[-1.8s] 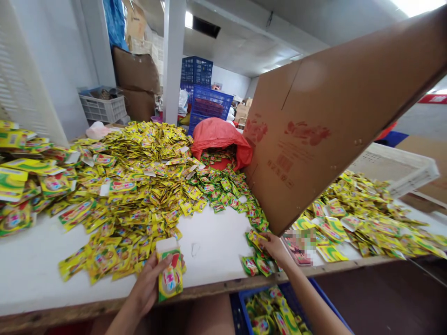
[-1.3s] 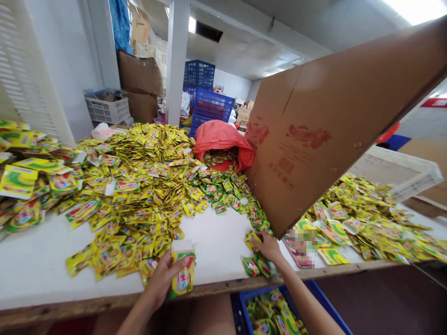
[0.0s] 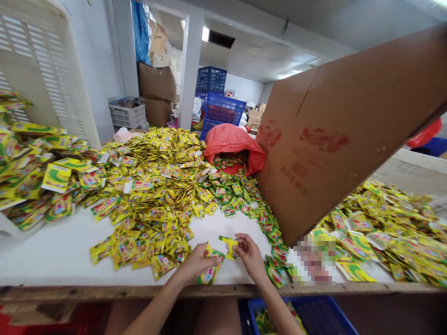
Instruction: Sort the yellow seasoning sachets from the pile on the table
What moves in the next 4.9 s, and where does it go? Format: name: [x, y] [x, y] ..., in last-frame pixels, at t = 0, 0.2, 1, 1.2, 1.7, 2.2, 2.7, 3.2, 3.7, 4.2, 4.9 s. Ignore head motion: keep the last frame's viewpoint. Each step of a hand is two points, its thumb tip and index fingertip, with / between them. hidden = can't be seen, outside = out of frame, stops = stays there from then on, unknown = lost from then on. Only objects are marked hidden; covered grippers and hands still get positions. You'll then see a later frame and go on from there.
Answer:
small yellow and green sachets: [230, 246] [232, 244] [218, 240] [215, 241] [210, 248] hidden hidden hidden hidden hidden hidden
left hand: [224, 260]/[225, 251] [226, 256]/[229, 248] [221, 267]/[222, 250] [218, 265]/[221, 250] [216, 263]/[217, 245] [210, 266]/[206, 245] [206, 262]/[204, 243] [204, 253]/[205, 240] [204, 250]/[208, 250] [205, 248]/[208, 250] [203, 258]/[202, 243]
right hand: [233, 246]/[236, 237] [236, 243]/[238, 233] [224, 242]/[222, 243] [218, 242]/[213, 240] [215, 247]/[214, 254] [208, 250]/[207, 262] [218, 256]/[222, 248] [216, 250]/[214, 240] [210, 251]/[208, 251] [211, 255]/[210, 252] [206, 247]/[205, 250]

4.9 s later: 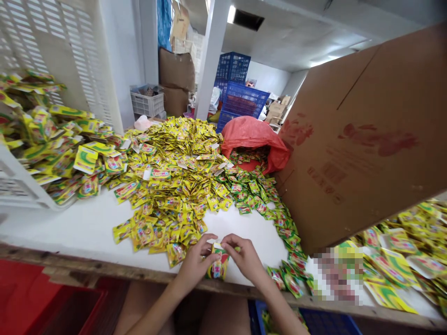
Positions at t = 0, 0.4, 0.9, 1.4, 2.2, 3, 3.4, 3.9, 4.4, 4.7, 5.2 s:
yellow-green pouch with white flap: [126, 191] [126, 191] [126, 191] [127, 192] [180, 262] [173, 261] [189, 264] [218, 263] [220, 261] stops
small green sachet: hidden hidden [237, 251] [237, 251] [237, 251] [237, 251] [238, 251] [243, 244] [231, 239] [223, 243] hidden
small yellow sachet: hidden hidden hidden hidden hidden [236, 247] [237, 242] [246, 238] [235, 234] [223, 238] [227, 243]
left hand: [219, 255]/[218, 239] [217, 251]/[220, 249] [157, 205]/[153, 193] [124, 201]/[124, 196] [178, 249]/[176, 226] [181, 244]/[180, 240] [200, 249]/[198, 243] [232, 258]/[228, 246] [230, 256]/[230, 248] [234, 263]/[232, 262] [231, 258]/[230, 245]

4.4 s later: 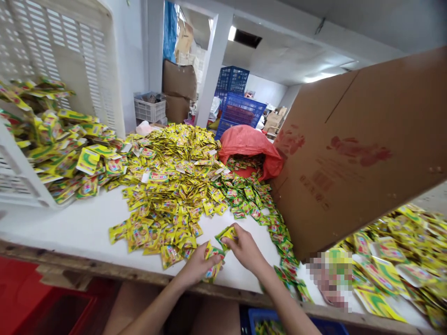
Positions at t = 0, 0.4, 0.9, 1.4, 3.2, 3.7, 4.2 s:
small yellow sachet: [228, 235] [216, 239] [220, 244] hidden hidden hidden hidden
left hand: [223, 257]/[223, 250] [226, 263]/[224, 263] [223, 259]/[223, 247] unknown
right hand: [226, 240]/[230, 239] [216, 244]/[214, 240] [222, 246]/[219, 242] [217, 250]/[214, 259] [223, 251]/[220, 252] unknown

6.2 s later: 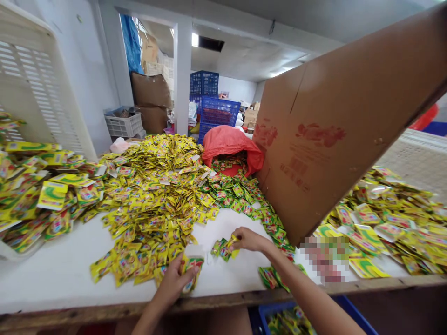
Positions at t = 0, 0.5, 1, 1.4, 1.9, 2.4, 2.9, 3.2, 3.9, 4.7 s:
yellow-green pouch with white flap: [191, 272] [203, 275] [209, 271] [211, 274] [211, 274] [208, 275] [207, 275] [209, 274] [209, 271] [210, 277]
small yellow and green sachets: [226, 248] [228, 254] [238, 241] [220, 245] [216, 250] [209, 250] [210, 251] [212, 249] hidden hidden
left hand: [199, 266]/[198, 254] [209, 266]/[209, 253] [215, 266]/[215, 250] [216, 269]/[218, 252] [214, 268]/[216, 251] [212, 268]/[216, 255] [212, 269]/[214, 253] [214, 271]/[216, 252] [213, 271]/[213, 252] [210, 271]/[207, 260]
right hand: [229, 250]/[235, 249] [229, 255]/[233, 253] [234, 240]/[236, 239] [220, 247]/[218, 246] [222, 248]/[218, 251] [213, 247]/[207, 246] [209, 250]/[208, 245] [214, 253]/[212, 246] [212, 259]/[212, 260] [221, 265]/[222, 256]

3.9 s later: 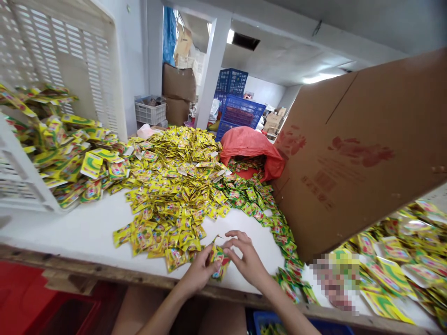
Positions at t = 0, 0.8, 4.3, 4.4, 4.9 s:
yellow-green pouch with white flap: hidden hidden hidden [181, 167] [171, 246]
right hand: [223, 251]/[222, 253] [231, 259]/[232, 251] [181, 171]/[182, 169] [187, 172]/[186, 170] [212, 222]/[208, 224]

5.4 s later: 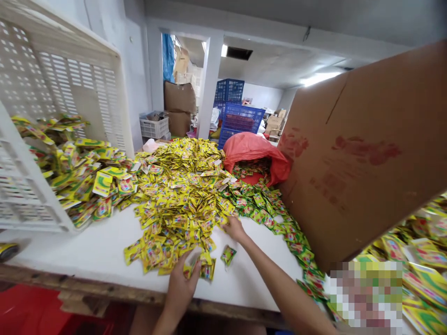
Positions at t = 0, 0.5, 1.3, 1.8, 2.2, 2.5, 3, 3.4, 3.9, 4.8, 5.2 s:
yellow-green pouch with white flap: [191, 262] [196, 264] [233, 286] [232, 289] [232, 290] [230, 289] [232, 293] [226, 276] [220, 278] [221, 281] [220, 282]
small green sachet: [228, 254] [228, 254] [228, 254] [229, 257] [228, 257] [226, 256] [229, 260] [234, 254] [235, 246] [227, 258] [225, 259]
small yellow sachet: [222, 221] [232, 241] [232, 246] [232, 246] [231, 250] [227, 248] [229, 254] [235, 247] [237, 241] [228, 253] [226, 253]
left hand: [199, 263]/[196, 251] [201, 265]/[200, 252] [227, 297]/[234, 275] [229, 299]/[234, 276] [228, 299]/[233, 277] [226, 299]/[233, 279] [229, 302]/[234, 283] [227, 284]/[230, 272] [234, 279]/[229, 278] [232, 278]/[231, 274] [231, 274]/[229, 269]
right hand: [222, 225]/[224, 224] [233, 240]/[238, 245] [229, 242]/[232, 244] [230, 241]/[232, 245] [225, 246]/[230, 250] [227, 260]/[229, 252] [223, 254]/[231, 255] [233, 251]/[236, 248] [232, 252]/[232, 245] [223, 257]/[227, 259] [221, 260]/[223, 252]

